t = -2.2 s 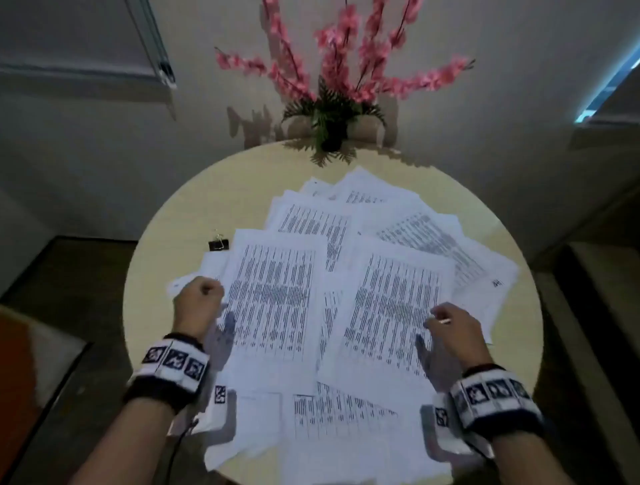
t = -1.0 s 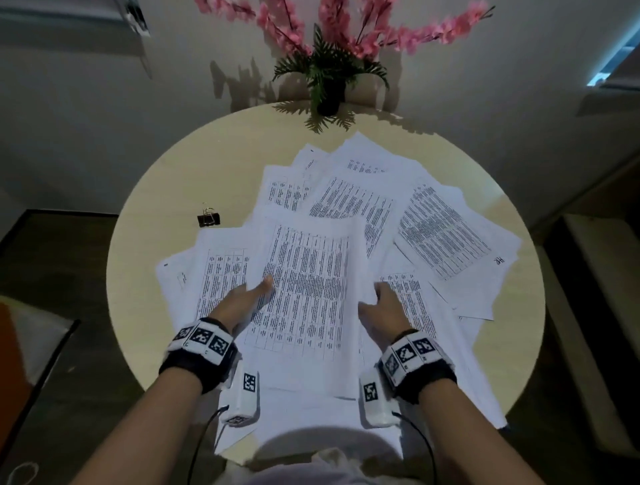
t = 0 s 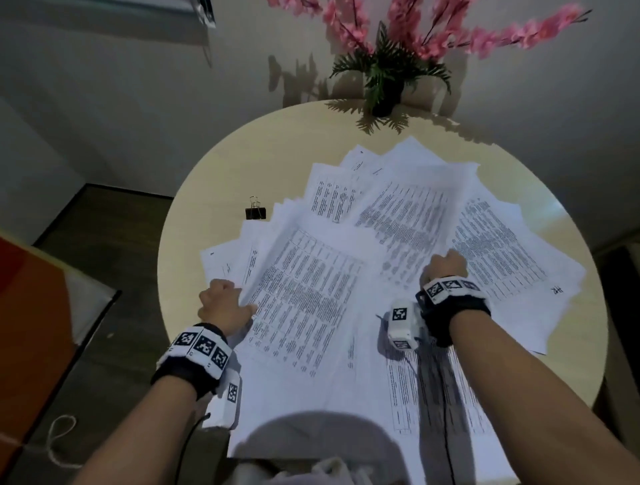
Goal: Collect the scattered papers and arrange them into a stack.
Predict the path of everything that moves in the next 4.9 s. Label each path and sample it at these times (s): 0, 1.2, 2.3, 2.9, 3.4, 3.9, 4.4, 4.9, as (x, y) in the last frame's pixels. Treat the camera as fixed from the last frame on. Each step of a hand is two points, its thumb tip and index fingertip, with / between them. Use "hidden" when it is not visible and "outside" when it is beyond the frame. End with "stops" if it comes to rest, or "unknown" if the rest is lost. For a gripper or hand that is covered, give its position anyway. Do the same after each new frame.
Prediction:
stack of printed papers: (310, 295) (341, 287) (335, 304) (421, 170) (405, 247) (265, 283) (269, 321) (431, 307)
left hand: (255, 302)/(239, 292) (293, 299)/(257, 293) (287, 263)/(283, 265) (347, 139)/(344, 134) (374, 245)/(355, 215) (210, 226)/(214, 228) (241, 242)/(237, 226) (418, 294)/(400, 291)
right hand: (437, 261)/(432, 260) (369, 319)/(379, 307) (403, 293)/(397, 307) (501, 209)/(555, 192) (458, 243)/(480, 231) (324, 284)/(334, 289) (360, 281)/(367, 277) (478, 286)/(487, 272)

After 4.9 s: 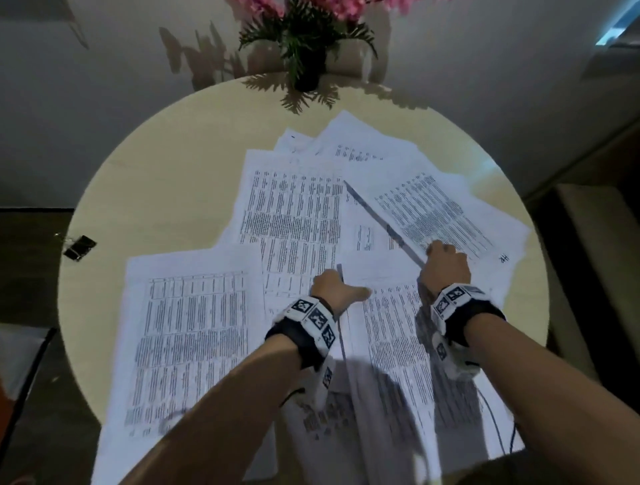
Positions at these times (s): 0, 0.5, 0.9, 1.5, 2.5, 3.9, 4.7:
stack of printed papers: (385, 300) (368, 260) (362, 270) (393, 271) (370, 296) (389, 306) (388, 265)
left hand: (368, 295)/(350, 295) (306, 199)/(300, 224) (283, 217)/(228, 215) (297, 172)/(294, 186) (311, 250)/(300, 246) (350, 283)/(328, 280) (332, 262)/(327, 274)
right hand: (429, 268)/(436, 252) (334, 304)/(346, 312) (428, 256)/(473, 271) (462, 283)/(461, 280) (454, 264)/(468, 279) (425, 303)/(428, 295) (423, 281)/(421, 274)

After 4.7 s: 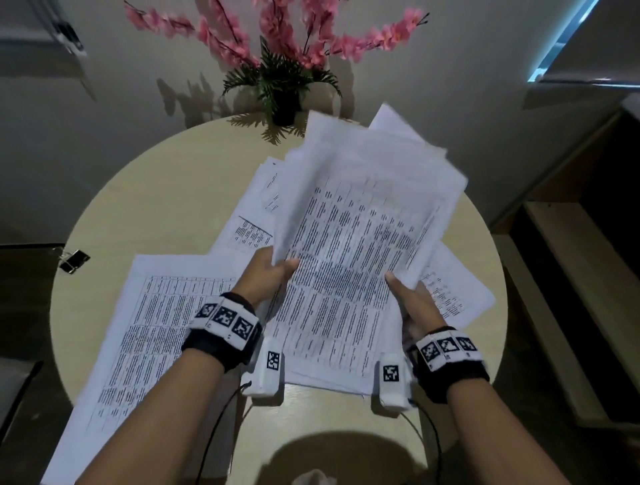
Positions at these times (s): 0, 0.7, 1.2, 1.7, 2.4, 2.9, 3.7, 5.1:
stack of printed papers: (350, 260) (340, 220) (338, 222) (206, 270) (200, 351) (338, 212) (360, 235) (343, 216)
left hand: (299, 258)/(293, 267) (307, 207)/(294, 191) (311, 224)/(299, 206) (136, 211)/(145, 202) (165, 291)/(134, 272) (317, 236)/(291, 221) (317, 224)/(303, 212) (315, 204)/(315, 195)
right hand: (382, 274)/(385, 271) (367, 227)/(378, 207) (362, 225)/(380, 207) (263, 297)/(273, 302) (278, 319)/(280, 317) (421, 277)/(429, 256) (394, 239)/(407, 228) (362, 223)/(385, 222)

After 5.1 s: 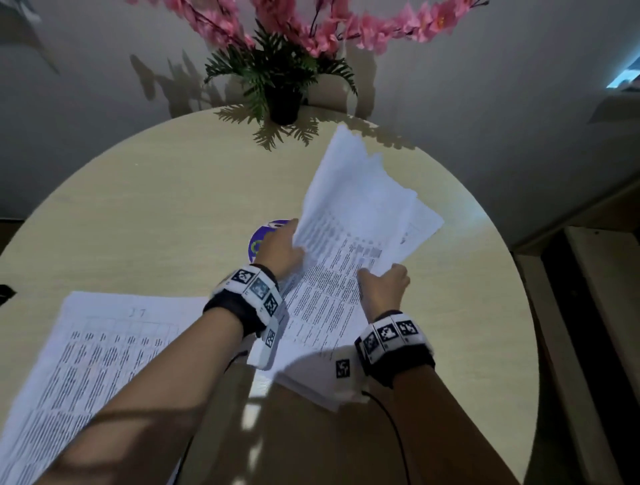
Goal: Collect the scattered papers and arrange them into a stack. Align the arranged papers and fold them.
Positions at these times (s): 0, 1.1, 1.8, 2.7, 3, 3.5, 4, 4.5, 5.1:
stack of printed papers: (338, 260) (270, 321) (79, 453) outside outside outside outside (43, 369) (95, 397)
left hand: (301, 247)/(304, 231) (233, 242)/(237, 228) (28, 366)/(35, 347) outside outside outside (51, 331)/(79, 307) (8, 307)/(10, 283) (80, 327)/(51, 320)
right hand: (361, 271)/(391, 268) (401, 252)/(421, 257) (163, 444)/(195, 423) (130, 431)/(249, 434) (190, 414)/(219, 360) (209, 368)/(243, 327) outside (301, 321)/(292, 322) (202, 337)/(193, 289)

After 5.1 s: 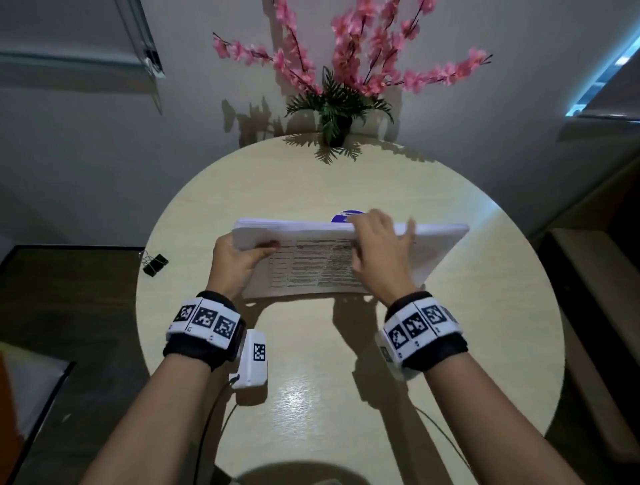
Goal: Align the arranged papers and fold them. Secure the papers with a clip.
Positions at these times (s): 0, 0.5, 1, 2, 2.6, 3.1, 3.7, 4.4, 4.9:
stack of printed papers: (335, 258) (345, 173) (333, 239) (321, 342) (321, 342) (321, 342) (321, 342) (322, 337) (326, 348)
black binder clip: (155, 265) (155, 265) (155, 265) (141, 240) (211, 253) (303, 268) (322, 282) (318, 254) (302, 269)
left hand: (279, 248)/(274, 236) (272, 159)/(273, 152) (268, 216)/(274, 219) (168, 248)/(139, 241) (200, 239)/(207, 243) (302, 262)/(299, 243) (295, 274)/(266, 269) (283, 268)/(279, 265) (288, 271)/(282, 258)
right hand: (362, 247)/(350, 221) (408, 197)/(412, 185) (396, 241)/(399, 231) (273, 274)/(271, 259) (276, 263)/(284, 262) (306, 250)/(308, 258) (330, 277)/(334, 279) (324, 246)/(326, 242) (303, 258)/(304, 253)

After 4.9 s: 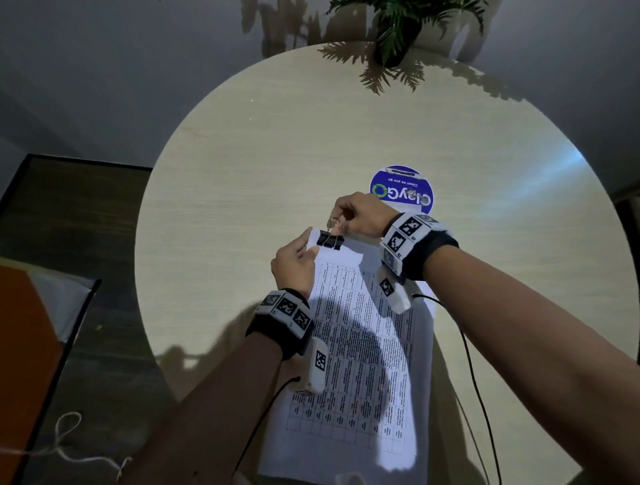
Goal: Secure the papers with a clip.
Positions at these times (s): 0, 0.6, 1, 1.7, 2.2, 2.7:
stack of printed papers: (352, 355) (350, 361) (356, 365) (433, 292) (428, 171) (405, 142)
black binder clip: (330, 240) (319, 235) (341, 239) (428, 173) (411, 78) (387, 54)
left hand: (313, 245)/(307, 226) (310, 240)/(315, 238) (331, 255)/(334, 221) (387, 196)/(391, 196) (363, 191)/(362, 193) (353, 175)/(339, 162)
right hand: (332, 231)/(334, 223) (325, 246)/(325, 250) (358, 258)/(357, 241) (471, 239)/(477, 231) (460, 211)/(450, 207) (439, 197)/(450, 186)

